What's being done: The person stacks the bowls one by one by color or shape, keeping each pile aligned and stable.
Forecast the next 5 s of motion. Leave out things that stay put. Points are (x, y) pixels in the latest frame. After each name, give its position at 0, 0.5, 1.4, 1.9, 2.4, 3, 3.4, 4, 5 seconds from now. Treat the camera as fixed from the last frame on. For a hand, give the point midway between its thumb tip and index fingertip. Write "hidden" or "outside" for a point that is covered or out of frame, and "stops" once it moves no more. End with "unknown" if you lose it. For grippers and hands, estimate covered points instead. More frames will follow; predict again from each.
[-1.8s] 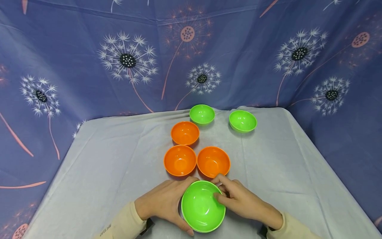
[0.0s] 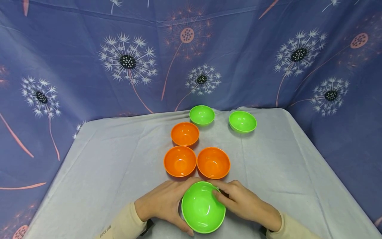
green plastic bowl: (243, 122) (243, 122) (243, 122) (242, 122) (243, 122) (243, 122) (243, 124) (243, 127) (237, 137)
right hand: (211, 191) (232, 154) (262, 112) (262, 116) (258, 119) (258, 120) (258, 121) (256, 123) (248, 127)

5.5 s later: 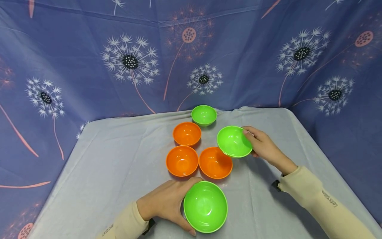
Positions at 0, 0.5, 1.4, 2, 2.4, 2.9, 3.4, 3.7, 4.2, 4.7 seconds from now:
green plastic bowl: (235, 141) (234, 145) (232, 151) (229, 159) (227, 164) (225, 170) (222, 176) (218, 179) (214, 187) (210, 193)
right hand: (245, 132) (243, 134) (241, 140) (239, 146) (237, 150) (234, 154) (231, 159) (228, 162) (223, 168) (217, 174)

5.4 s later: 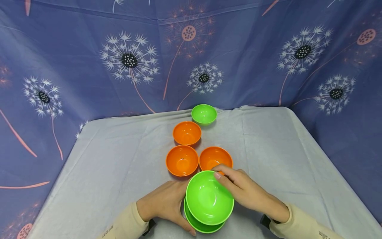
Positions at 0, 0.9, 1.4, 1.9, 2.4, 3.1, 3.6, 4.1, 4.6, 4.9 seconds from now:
green plastic bowl: (210, 198) (210, 202) (208, 204) stops
right hand: (216, 178) (215, 182) (213, 185) (212, 187) (214, 189) (215, 190) (215, 190) (216, 190) (215, 186) (220, 157)

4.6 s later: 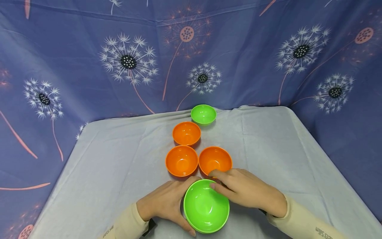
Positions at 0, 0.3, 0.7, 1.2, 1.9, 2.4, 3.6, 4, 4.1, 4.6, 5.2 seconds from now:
right hand: (214, 186) (218, 157) (227, 109) (225, 103) (223, 109) (219, 112) (216, 113) (217, 113) (218, 112) (223, 112) (223, 110)

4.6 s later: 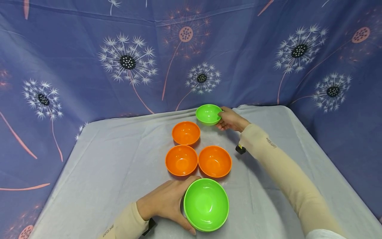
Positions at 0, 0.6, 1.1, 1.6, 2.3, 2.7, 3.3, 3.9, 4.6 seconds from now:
green plastic bowl: (209, 115) (210, 114) (211, 116) (212, 118) (212, 120) (211, 121) (211, 123) (212, 126) (212, 130)
right hand: (222, 111) (222, 109) (223, 110) (223, 112) (223, 113) (222, 115) (222, 117) (223, 119) (223, 122)

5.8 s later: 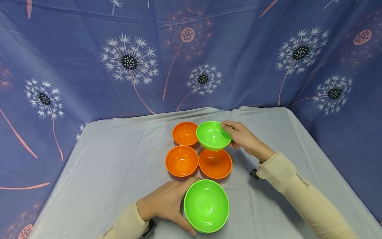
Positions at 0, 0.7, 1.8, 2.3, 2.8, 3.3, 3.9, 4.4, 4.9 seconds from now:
green plastic bowl: (214, 135) (212, 141) (211, 159) (211, 168) (211, 176) (211, 182) (211, 188) (209, 194) (210, 197)
right hand: (223, 128) (222, 132) (218, 144) (217, 152) (217, 160) (218, 165) (217, 171) (213, 175) (214, 177)

